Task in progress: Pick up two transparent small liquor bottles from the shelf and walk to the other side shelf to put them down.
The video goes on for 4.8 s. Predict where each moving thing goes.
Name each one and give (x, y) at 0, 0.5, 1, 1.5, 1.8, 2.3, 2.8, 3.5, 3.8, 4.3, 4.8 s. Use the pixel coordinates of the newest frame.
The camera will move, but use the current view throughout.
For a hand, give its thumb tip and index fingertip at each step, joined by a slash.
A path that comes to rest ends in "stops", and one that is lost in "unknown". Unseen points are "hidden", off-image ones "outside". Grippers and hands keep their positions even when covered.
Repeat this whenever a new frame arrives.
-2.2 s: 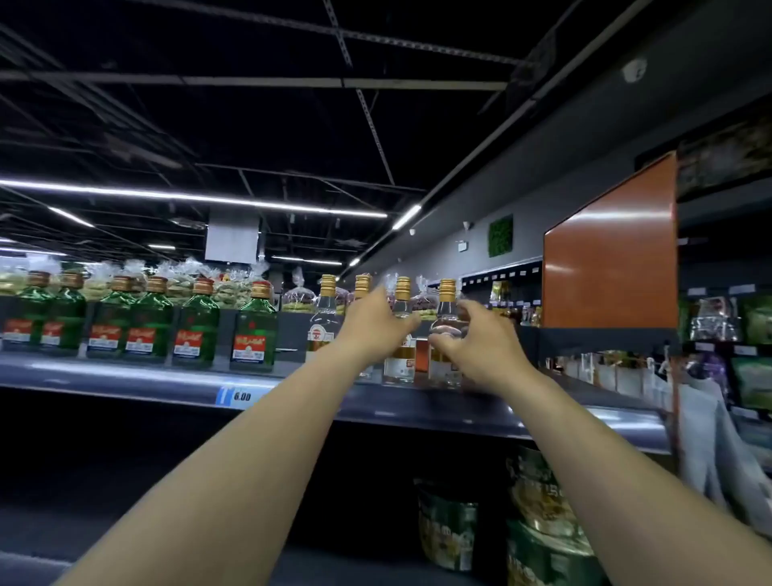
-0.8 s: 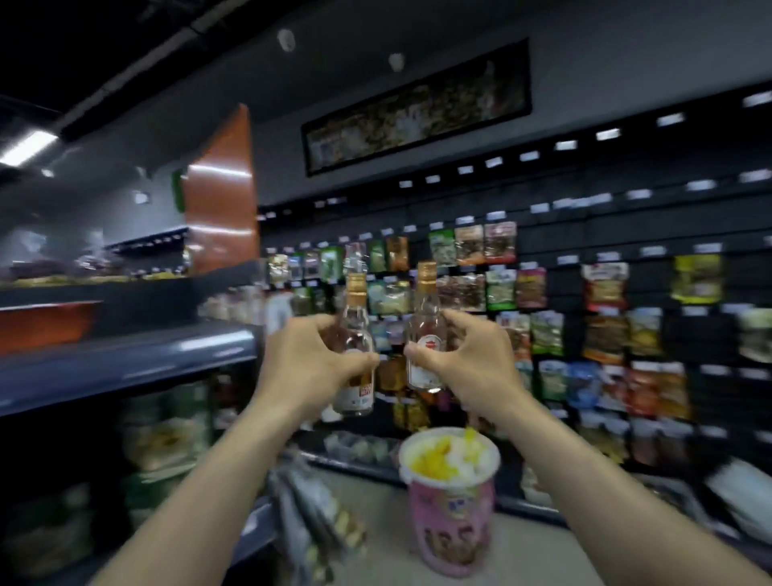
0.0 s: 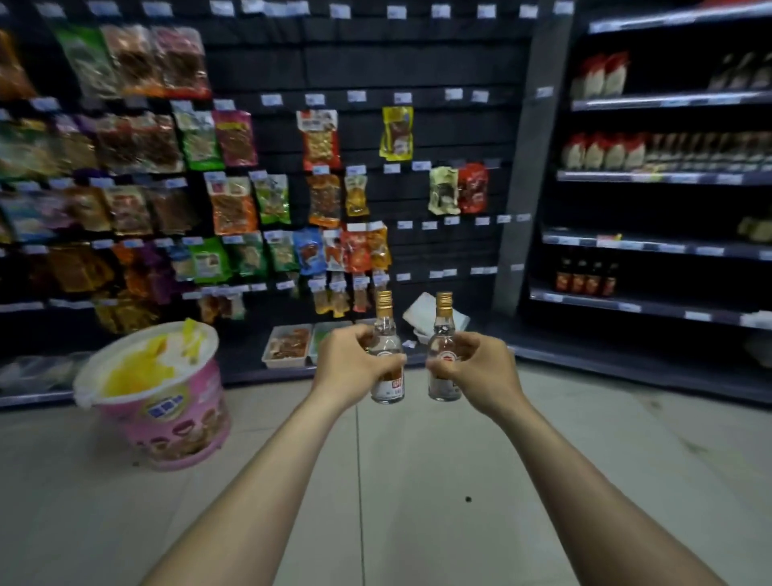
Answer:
small clear liquor bottle with gold cap: (386, 355) (511, 256) (624, 214) (666, 192) (677, 173) (692, 152) (688, 155) (685, 154) (683, 154) (686, 152) hidden
small clear liquor bottle with gold cap: (444, 354) (548, 251) (658, 210) (693, 191) (699, 177) (708, 157) (698, 159) (693, 159) (689, 159) (698, 152) hidden
left hand: (408, 360)/(391, 345) (525, 258)/(511, 248) (634, 218)/(622, 213) (675, 195)/(666, 188) (685, 176)/(675, 170) (701, 151)/(688, 145) (692, 158)/(683, 154) (683, 167)/(669, 169) (682, 165)/(672, 168) (672, 170)/(668, 168) (609, 254)/(597, 253)
right hand: (425, 365)/(440, 355) (535, 260)/(541, 251) (642, 219)/(658, 213) (679, 197)/(687, 189) (690, 181)/(696, 178) (699, 160)/(710, 152) (690, 161)/(697, 156) (687, 164)/(696, 155) (684, 164)/(692, 155) (693, 165)/(699, 156) (609, 254)/(603, 251)

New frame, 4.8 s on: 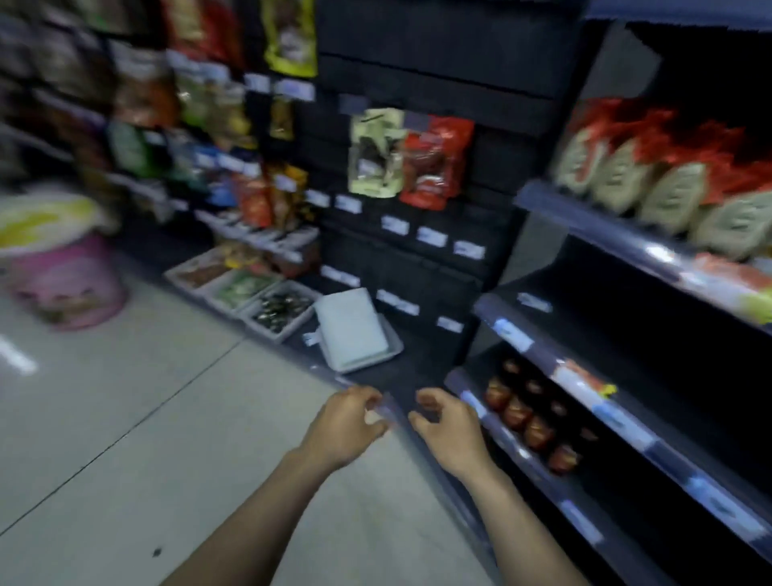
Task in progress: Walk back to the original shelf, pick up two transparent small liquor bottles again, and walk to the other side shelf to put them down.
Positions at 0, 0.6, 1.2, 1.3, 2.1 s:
left hand: (386, 424)/(379, 403) outside outside outside unknown
right hand: (414, 422)/(416, 406) outside/(3, 487) outside outside unknown

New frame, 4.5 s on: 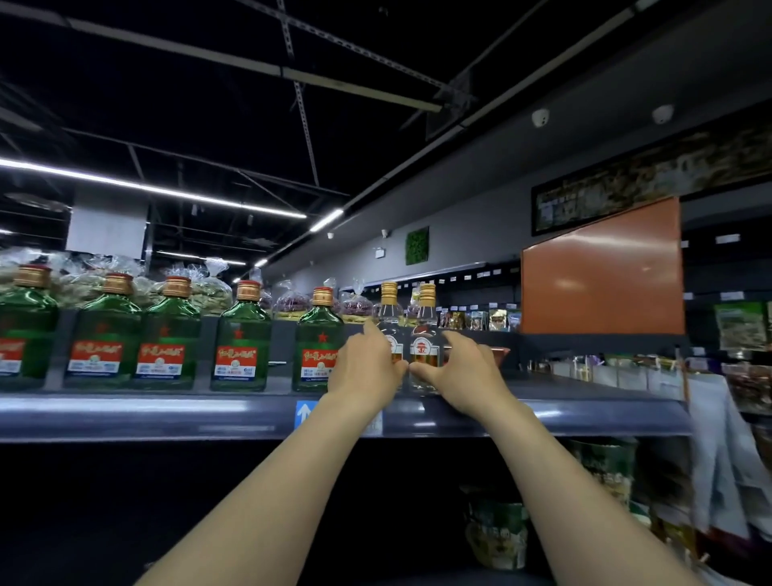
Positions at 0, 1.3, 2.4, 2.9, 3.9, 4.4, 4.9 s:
small clear liquor bottle with gold cap: (387, 340) outside hidden hidden hidden hidden hidden
small clear liquor bottle with gold cap: (425, 344) outside hidden hidden hidden hidden hidden
left hand: (403, 360)/(369, 330) outside unknown
right hand: (410, 359)/(434, 338) outside unknown

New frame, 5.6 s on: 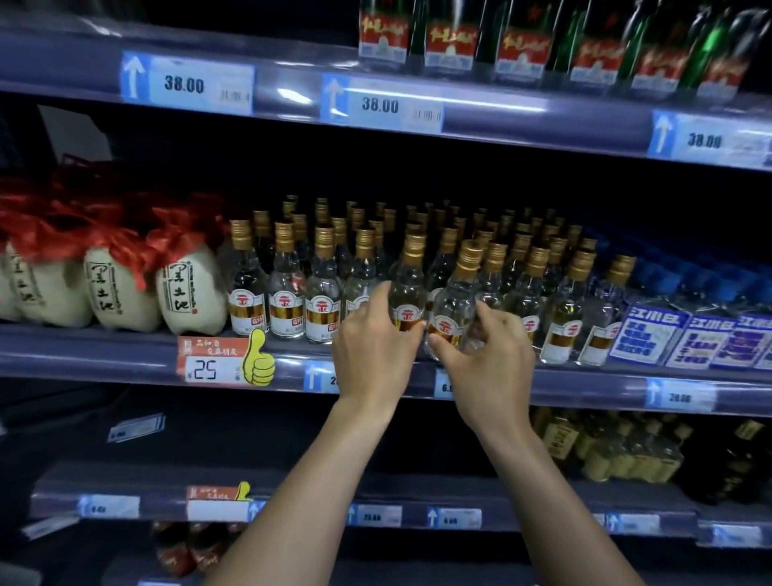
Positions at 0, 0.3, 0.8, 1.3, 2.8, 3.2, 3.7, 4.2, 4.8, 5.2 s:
small clear liquor bottle with gold cap: (452, 312) (453, 312) (444, 307) (434, 308) stops
left hand: (423, 317)/(380, 277) (423, 330)/(381, 291) (418, 332)/(380, 287) (371, 355)/(360, 345) (353, 368)/(338, 344) (352, 368)/(339, 345) (353, 367)/(341, 342) (390, 375)/(377, 358) (455, 402)/(448, 371) (454, 400)/(446, 363)
right hand: (434, 336)/(456, 318) (433, 334)/(461, 312) (424, 330)/(457, 297) (419, 327)/(455, 296) (357, 238)/(354, 223) (361, 239)/(353, 226) (360, 239)/(352, 225) (434, 234)/(433, 192) (487, 260)/(485, 230) (484, 260)/(478, 232)

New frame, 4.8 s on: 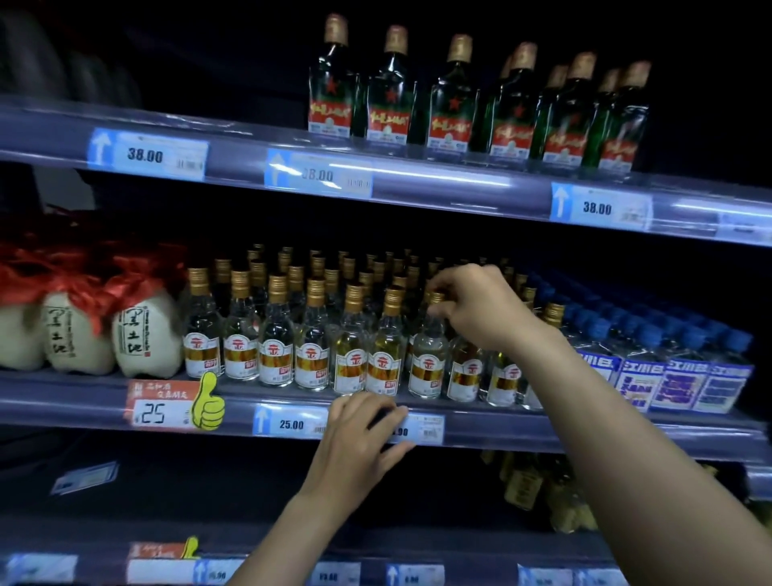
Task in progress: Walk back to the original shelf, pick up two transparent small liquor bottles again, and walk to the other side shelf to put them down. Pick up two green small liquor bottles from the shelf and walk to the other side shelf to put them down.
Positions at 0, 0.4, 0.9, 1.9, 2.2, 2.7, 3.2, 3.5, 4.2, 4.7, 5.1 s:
left hand: (405, 445)/(398, 413) (404, 443)/(397, 405) (408, 448)/(400, 411) outside unknown
right hand: (432, 306)/(431, 278) (429, 305)/(425, 279) (423, 311)/(432, 269) outside outside unknown

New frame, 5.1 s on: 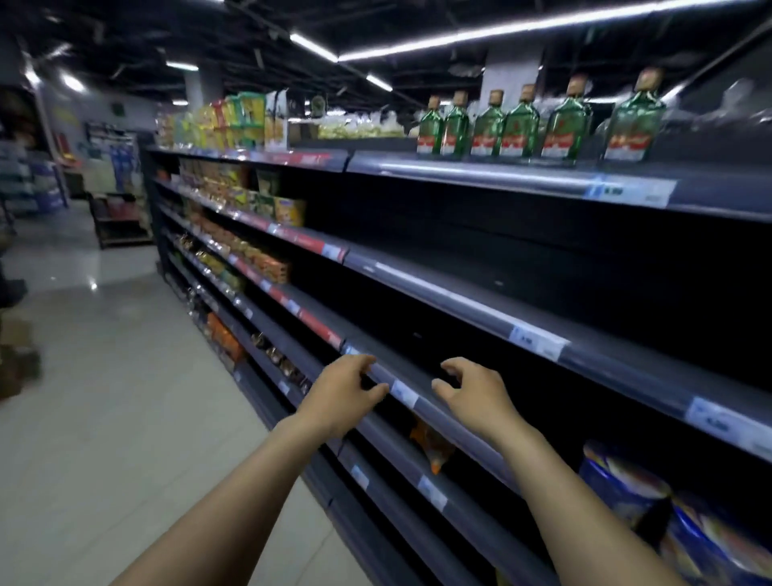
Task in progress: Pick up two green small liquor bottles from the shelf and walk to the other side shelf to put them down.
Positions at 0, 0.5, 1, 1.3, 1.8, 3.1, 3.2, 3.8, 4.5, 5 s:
small green liquor bottle with red label: (429, 129) (429, 129) (429, 129) (429, 129) (430, 134) (341, 129) (323, 139) (263, 266) (211, 353) (147, 417)
small green liquor bottle with red label: (455, 127) (455, 127) (455, 127) (455, 127) (459, 134) (378, 141) (369, 149) (322, 266) (265, 356) (208, 407)
left hand: (387, 384)/(371, 356) (404, 206)/(398, 189) (421, 123)/(414, 113) (434, 106)/(423, 98) (441, 107)/(434, 125) (344, 102)/(338, 110) (326, 111)/(321, 117) (270, 244)/(267, 252) (216, 333)/(216, 337) (150, 397)/(147, 398)
right hand: (433, 380)/(441, 363) (427, 206)/(439, 198) (437, 119)/(451, 107) (443, 104)/(464, 103) (446, 108)/(472, 104) (372, 104)/(386, 106) (361, 114)/(373, 118) (313, 243)/(320, 244) (256, 334)/(264, 332) (194, 390)/(201, 374)

